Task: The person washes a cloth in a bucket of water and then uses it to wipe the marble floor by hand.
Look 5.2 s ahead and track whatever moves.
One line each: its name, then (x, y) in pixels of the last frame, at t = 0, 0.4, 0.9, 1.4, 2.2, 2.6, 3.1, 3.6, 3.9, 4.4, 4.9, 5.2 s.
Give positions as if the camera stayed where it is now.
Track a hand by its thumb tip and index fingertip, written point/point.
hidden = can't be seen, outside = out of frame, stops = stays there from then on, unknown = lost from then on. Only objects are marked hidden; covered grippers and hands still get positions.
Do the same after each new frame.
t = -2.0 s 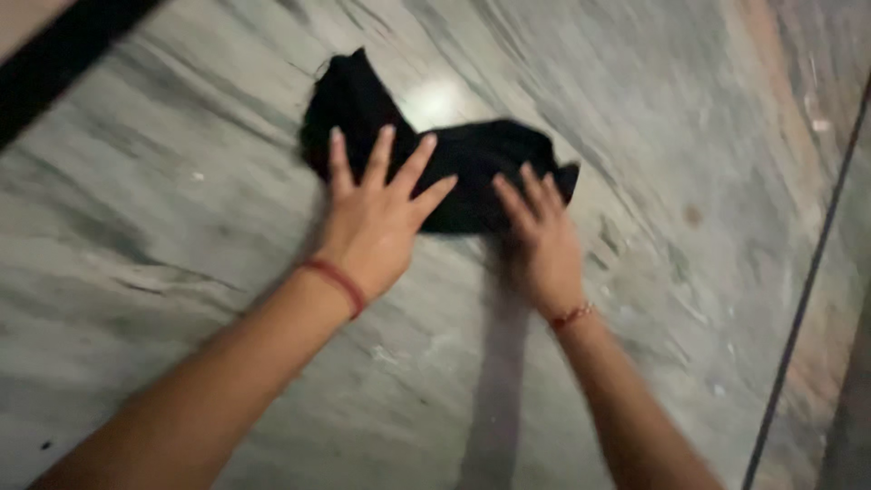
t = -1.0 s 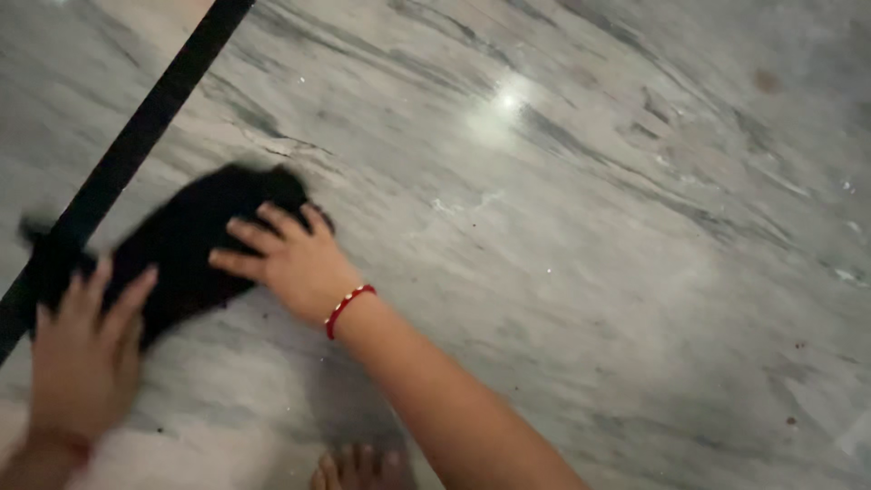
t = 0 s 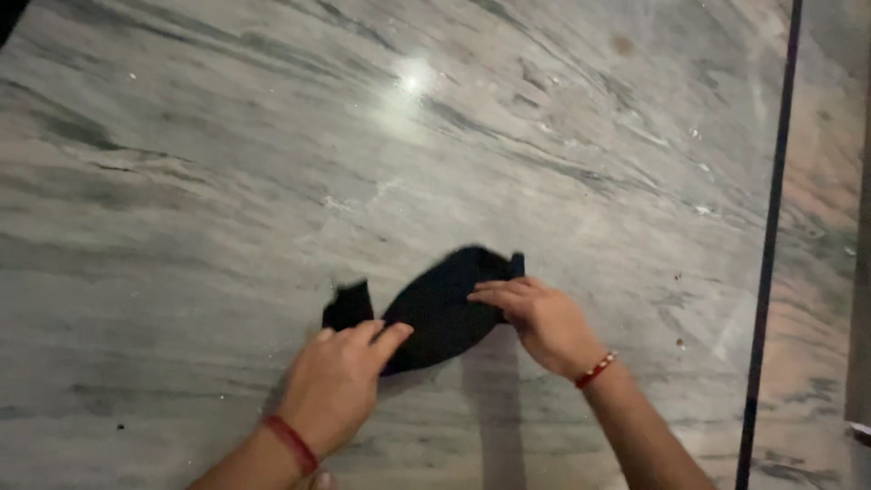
black cloth: (429, 313) (313, 256) (309, 248) (149, 329) (520, 179) (282, 196) (574, 165) (578, 412) (585, 306) (721, 462) outside (577, 442)
left hand: (375, 351)/(403, 318) (208, 275)/(202, 270) (216, 324)/(204, 310) outside (210, 208)/(201, 163) (250, 194)/(240, 148) (414, 238)/(434, 195) (500, 288)/(523, 257) (522, 305)/(555, 294) (621, 386)/(637, 384) (584, 411)/(615, 391) (592, 375)/(619, 355)
right hand: (512, 306)/(477, 288) (432, 145)/(424, 125) (242, 235)/(327, 197) (92, 408)/(65, 331) (507, 176)/(540, 146) (222, 227)/(225, 175) (573, 160)/(600, 132) (583, 381)/(628, 383) (565, 290)/(599, 258) (721, 464)/(755, 467) outside (545, 439)/(587, 407)

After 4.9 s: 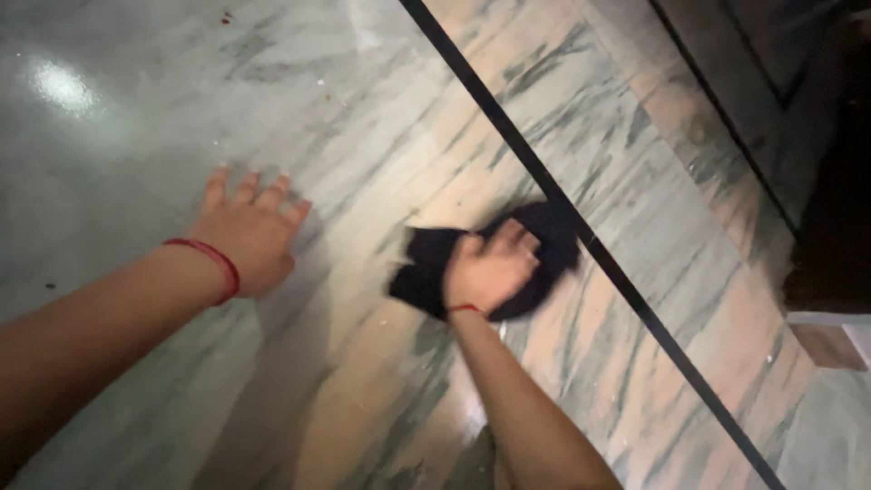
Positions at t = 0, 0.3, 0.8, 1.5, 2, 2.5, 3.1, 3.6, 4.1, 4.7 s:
black cloth: (483, 263) (291, 296) (525, 211) (237, 148) (274, 261) (142, 91) (20, 352) (228, 197) (262, 332) outside
left hand: (285, 257)/(302, 202) (249, 222)/(258, 171) (298, 229)/(302, 178) (148, 181)/(110, 120) (295, 224)/(280, 183) (112, 49)/outside (10, 390)/outside (206, 184)/(162, 134) (242, 335)/(197, 286) outside
right hand: (474, 239)/(513, 224) (262, 330)/(247, 266) (529, 221)/(539, 182) (186, 164)/(169, 104) (250, 298)/(286, 232) (104, 146)/(98, 47) (131, 357)/outside (257, 251)/(200, 188) (289, 387)/(234, 334) outside

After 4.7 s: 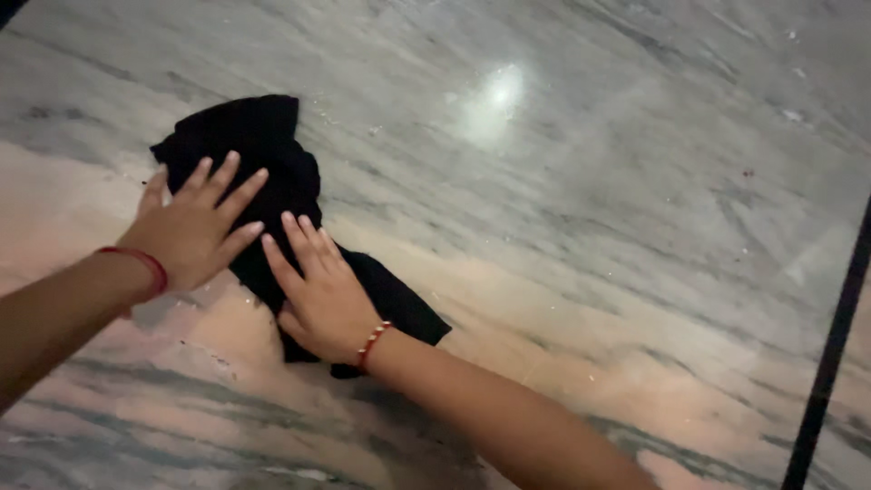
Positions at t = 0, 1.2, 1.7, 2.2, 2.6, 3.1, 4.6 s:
black cloth: (279, 231) (559, 220) (451, 146) (334, 201) (495, 67) outside (185, 236)
left hand: (262, 226)/(268, 167) (102, 226)/(65, 181) (117, 233)/(89, 190) (98, 227)/(61, 182) (98, 227)/(68, 173) (98, 226)/(66, 181) outside
right hand: (293, 308)/(275, 238) (570, 209)/(588, 169) (426, 101)/(458, 61) (351, 212)/(326, 159) (474, 19)/outside outside (140, 235)/(155, 174)

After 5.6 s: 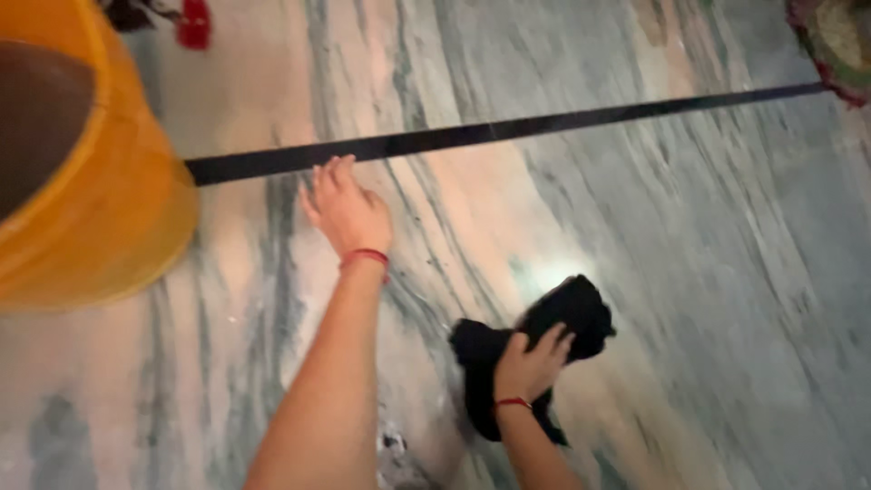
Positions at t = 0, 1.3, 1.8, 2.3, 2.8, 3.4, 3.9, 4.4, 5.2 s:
black cloth: (531, 347) (534, 183) (559, 115) (374, 39) (508, 101) (354, 172) (362, 275) (242, 19) (143, 138)
orange plastic bucket: (68, 163) (68, 163) (68, 163) (68, 163) (68, 163) (68, 163) (68, 163) (68, 163) outside
left hand: (361, 192)/(346, 157) (253, 242)/(260, 202) (258, 146)/(251, 116) (249, 146)/(251, 117) (254, 145)/(253, 117) (252, 255)/(264, 210) (214, 270)/(220, 218) (216, 256)/(229, 205) outside
right hand: (521, 331)/(560, 320) (537, 190)/(558, 161) (564, 107)/(588, 95) (374, 45)/(371, 3) (512, 108)/(521, 77) (352, 144)/(350, 95) (387, 306)/(364, 309) (273, 18)/(225, 7) unknown

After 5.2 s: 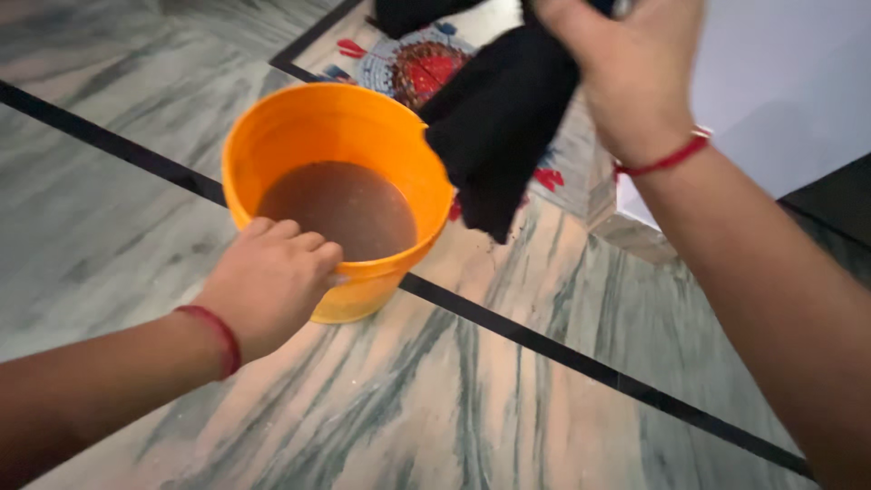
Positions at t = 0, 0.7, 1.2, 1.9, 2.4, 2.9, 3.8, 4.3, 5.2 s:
black cloth: (398, 254) (306, 281) (327, 254) (341, 265) (351, 273) (343, 281) (380, 126) (359, 280) (387, 107)
orange plastic bucket: (340, 197) (327, 264) (329, 275) stops
left hand: (325, 282)/(320, 277) (326, 394)/(320, 378) (312, 245)/(318, 194) (340, 345)/(349, 327) (397, 214)/(405, 212) (369, 228)/(371, 222) outside (334, 302)/(343, 292) outside

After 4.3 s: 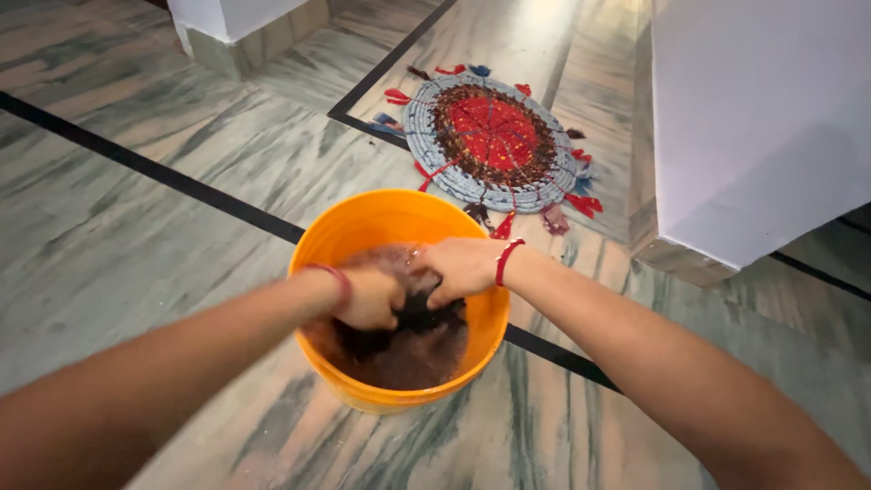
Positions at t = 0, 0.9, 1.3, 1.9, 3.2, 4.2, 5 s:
black cloth: (415, 306) (455, 164) (416, 260) (394, 360) (443, 214) (429, 213) (413, 237)
left hand: (394, 327)/(400, 317) outside (370, 263)/(355, 267) (359, 319)/(370, 277) (405, 221)/(418, 183) (374, 154)/(414, 164) (434, 195)/(417, 184)
right hand: (435, 305)/(408, 275) (419, 271)/(412, 236) (447, 228)/(425, 191) (411, 359)/(374, 343) (517, 261)/(464, 187) (434, 252)/(408, 262) (383, 284)/(389, 271)

